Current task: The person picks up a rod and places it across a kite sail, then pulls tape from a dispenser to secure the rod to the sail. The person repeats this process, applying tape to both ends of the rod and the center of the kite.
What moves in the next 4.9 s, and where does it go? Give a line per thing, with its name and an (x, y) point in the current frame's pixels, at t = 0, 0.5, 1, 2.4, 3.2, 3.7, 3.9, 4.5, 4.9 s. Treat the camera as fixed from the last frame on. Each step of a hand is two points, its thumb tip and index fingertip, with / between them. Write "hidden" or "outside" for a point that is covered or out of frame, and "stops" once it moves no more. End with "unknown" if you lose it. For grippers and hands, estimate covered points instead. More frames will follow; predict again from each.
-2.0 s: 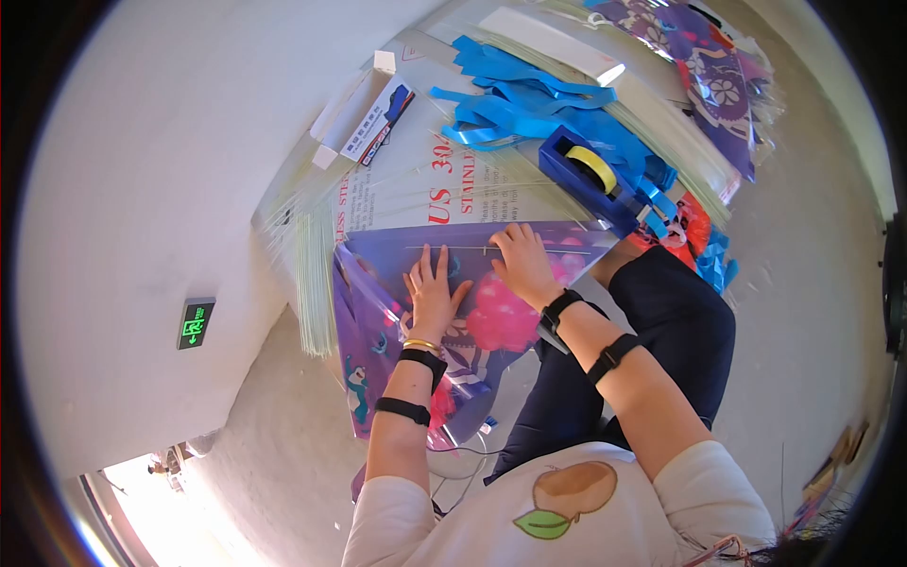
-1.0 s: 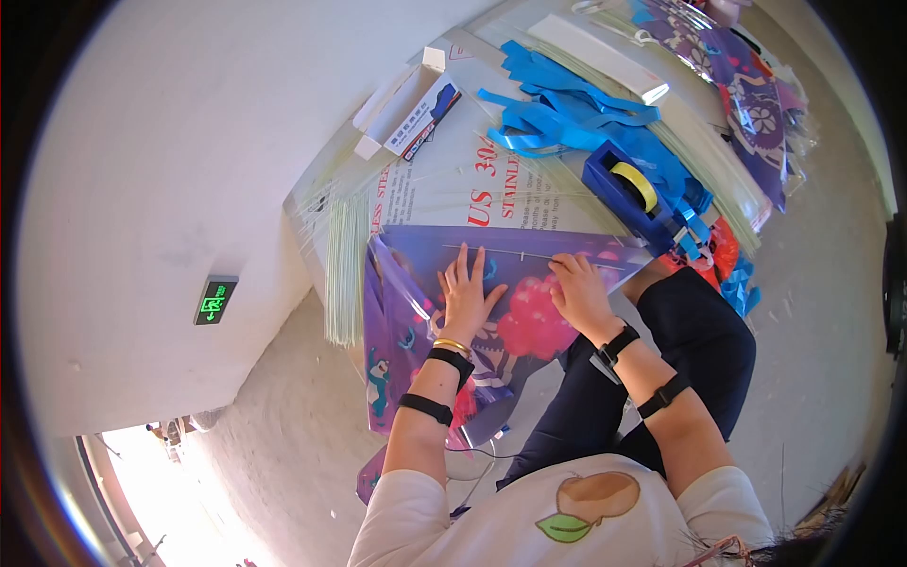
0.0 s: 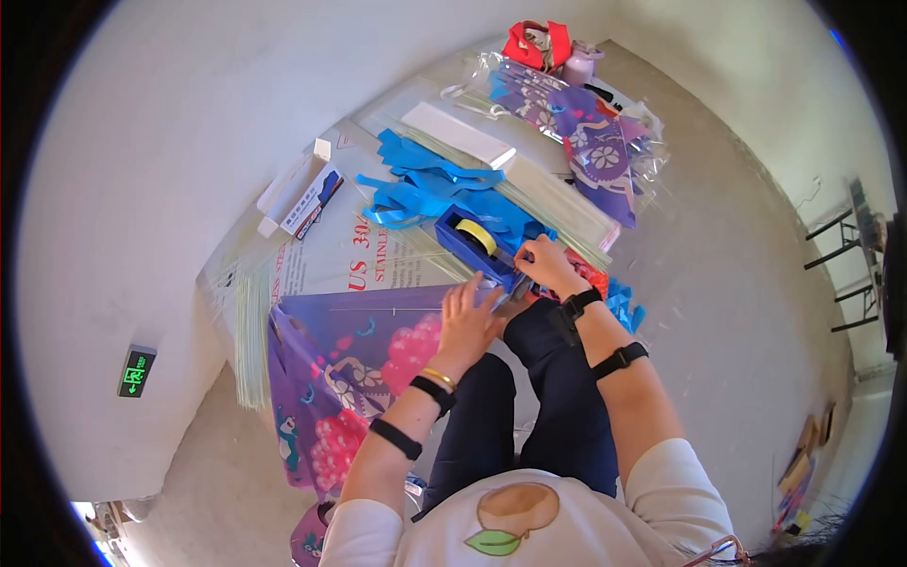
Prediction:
long clear tape strip: (513, 262) (543, 277) (611, 331) (612, 342) (482, 327) (409, 309) stops
left hand: (498, 321)/(496, 287) (512, 307)/(518, 277) (517, 308)/(520, 279) (523, 270)/(522, 277) (363, 313)/(358, 315) (319, 312)/(315, 317) (320, 310)/(317, 315) stops
right hand: (517, 263)/(518, 260) (565, 291)/(571, 294) (688, 388)/(688, 387) (687, 400)/(687, 401) (598, 348)/(593, 346) (505, 309)/(500, 305) (495, 310)/(501, 306) (494, 301)/(495, 300) (491, 300)/(494, 300)

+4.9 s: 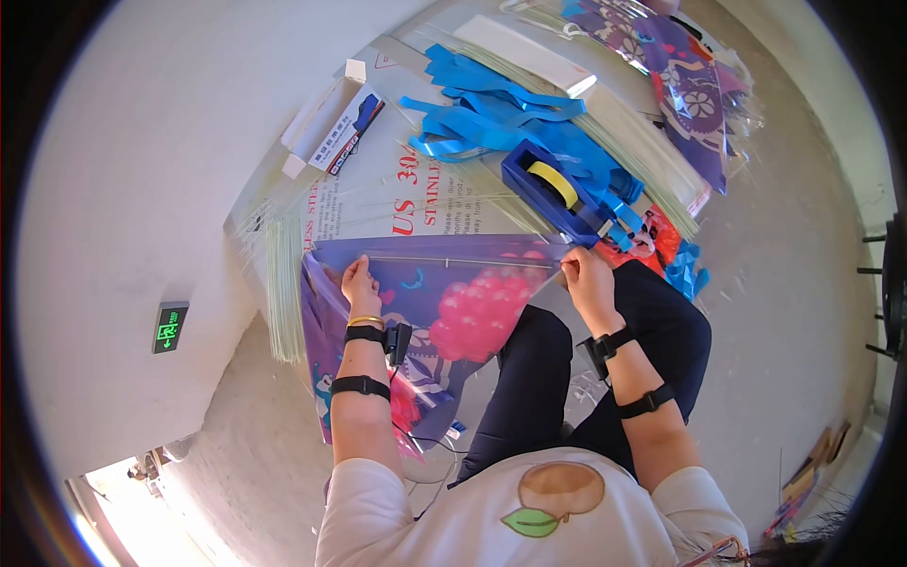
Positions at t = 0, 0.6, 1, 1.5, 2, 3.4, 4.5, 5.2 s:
left hand: (364, 253)/(362, 259) (362, 253)/(360, 260) (362, 254)/(362, 260) (363, 253)/(363, 259) (365, 253)/(365, 260) (540, 305)/(533, 263) (567, 310)/(567, 262) (409, 281)/(383, 257)
right hand: (565, 262)/(568, 261) (561, 260)/(563, 261) (562, 259)/(563, 261) (562, 260)/(563, 261) (562, 262)/(563, 262) (560, 262)/(562, 262) (607, 292)/(604, 293) (522, 295)/(517, 282)

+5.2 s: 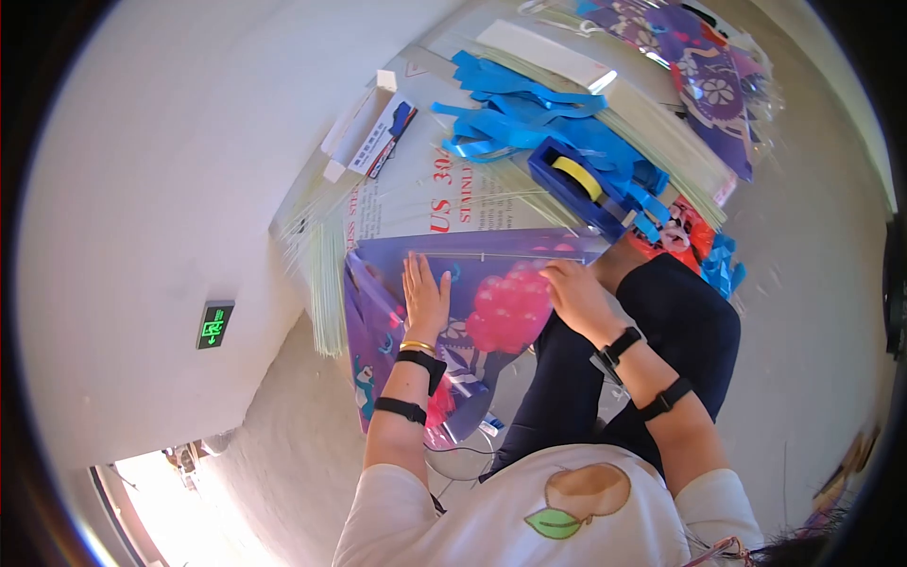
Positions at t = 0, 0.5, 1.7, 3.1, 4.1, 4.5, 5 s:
left hand: (445, 275)/(420, 253) (449, 283)/(457, 254) (415, 278)/(400, 251) (435, 258)/(393, 244) (490, 272)/(462, 237) (515, 285)/(496, 246) (499, 318)/(479, 286)
right hand: (552, 286)/(546, 274) (505, 276)/(488, 256) (578, 281)/(558, 260) (578, 283)/(558, 261) (576, 291)/(556, 260) (574, 293)/(555, 262) (630, 213)/(630, 206)

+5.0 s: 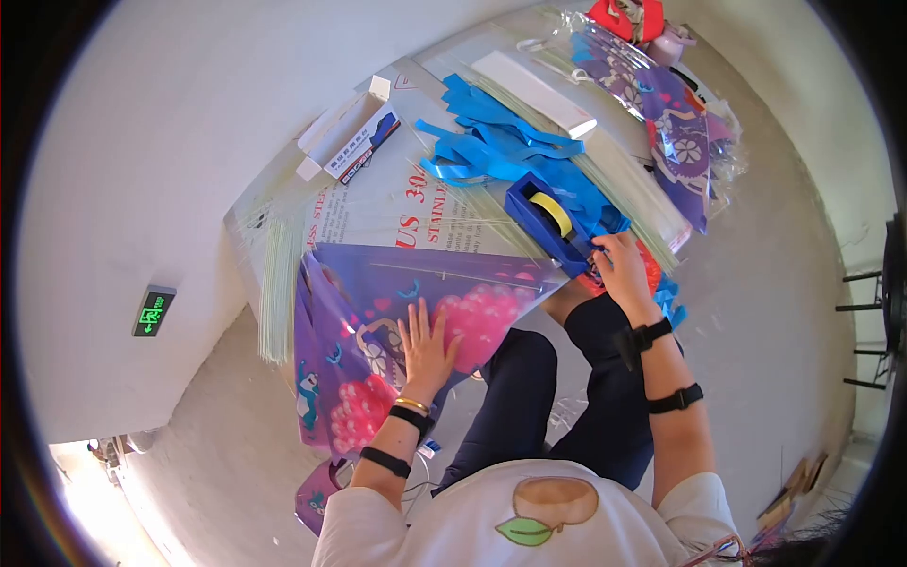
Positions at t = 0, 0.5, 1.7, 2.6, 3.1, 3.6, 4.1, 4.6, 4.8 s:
short clear tape piece: hidden hidden hidden hidden (586, 236) (595, 257) (611, 269) (595, 264) (595, 263)
left hand: (459, 338)/(442, 305) (465, 357)/(446, 329) (464, 364)/(445, 339) stops
right hand: (597, 251)/(597, 245) (594, 249)/(598, 252) (617, 258)/(615, 244) (591, 243)/(599, 227) (586, 237)/(598, 222) (602, 253)/(608, 243) (616, 269)/(623, 269) (599, 263)/(605, 266) (604, 264)/(613, 258)

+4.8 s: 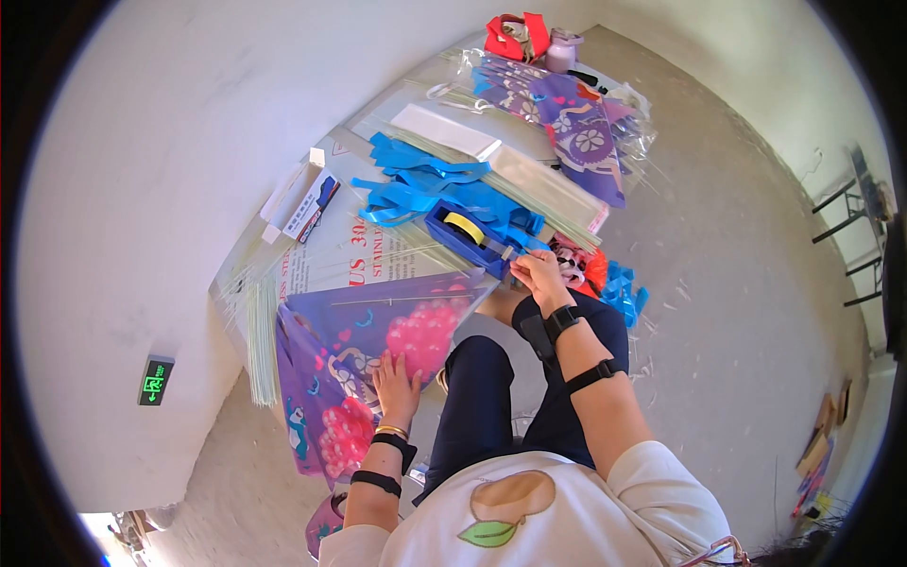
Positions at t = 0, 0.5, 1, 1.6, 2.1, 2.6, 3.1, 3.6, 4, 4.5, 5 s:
short clear tape piece: (510, 258) (515, 259) (481, 276) (372, 301) (373, 302) (374, 301) (375, 303) (411, 302) (409, 297) stops
left hand: (419, 373)/(399, 353) (418, 373)/(399, 353) (376, 341)/(366, 324) (360, 326)/(360, 294) (363, 326)/(369, 296) (366, 320)/(371, 295) (366, 321)/(373, 296) (365, 330)/(369, 293) (398, 322)/(401, 296) stops
right hand: (517, 256)/(527, 250) (516, 261)/(533, 246) (484, 288)/(483, 275) (378, 314)/(372, 306) (376, 313)/(370, 305) (375, 312)/(371, 305) (376, 311)/(372, 308) (426, 308)/(422, 305) (421, 312)/(414, 303) (412, 319)/(413, 311) (413, 319)/(416, 312)

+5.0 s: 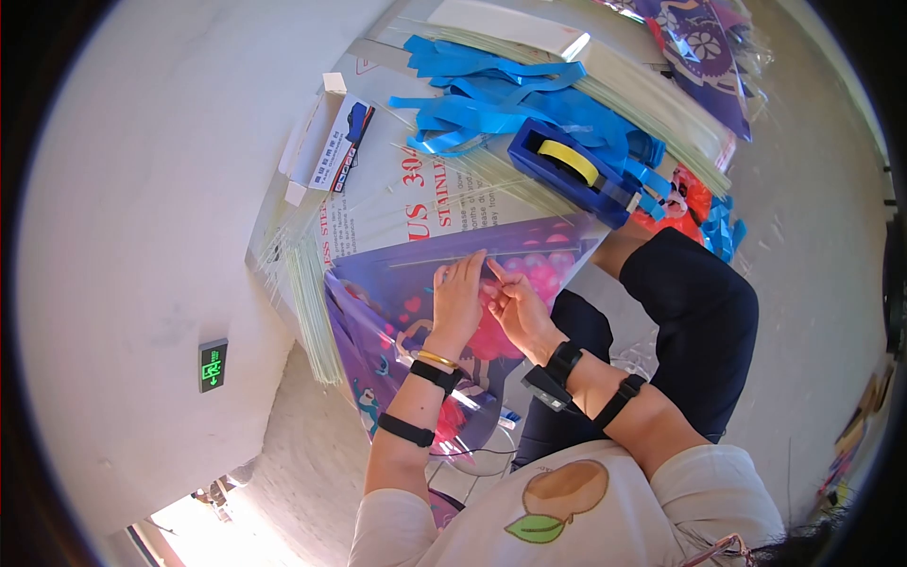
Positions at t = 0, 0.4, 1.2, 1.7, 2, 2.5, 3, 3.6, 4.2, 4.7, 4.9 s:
purple printed kite sail: (437, 322) (437, 322) (437, 322) (441, 320) (442, 325) (432, 379) (424, 411) (418, 415) stops
thin pale kite rod: (468, 257) (468, 257) (468, 257) (468, 257) (467, 259) (453, 312) (433, 354) (424, 364) stops
long clear tape strip: (480, 255) (480, 255) (480, 255) (480, 255) (482, 258) (468, 315) (447, 362) (437, 372) stops
left hand: (473, 288)/(480, 253) (479, 288)/(487, 251) (477, 290)/(494, 254) (468, 319)/(469, 280) (499, 400)/(502, 376) (530, 424)/(524, 409) (533, 426)/(519, 433) (523, 432)/(506, 440) (522, 434)/(505, 440) (524, 445)/(509, 450) (523, 439)/(511, 442)
right hand: (502, 288)/(505, 280) (501, 287)/(503, 277) (529, 316)/(522, 304) (592, 242)/(600, 238) (586, 248)/(599, 248) (570, 337)/(578, 333) (541, 384)/(548, 389) (533, 407)/(541, 409) (530, 415)/(538, 415) stops

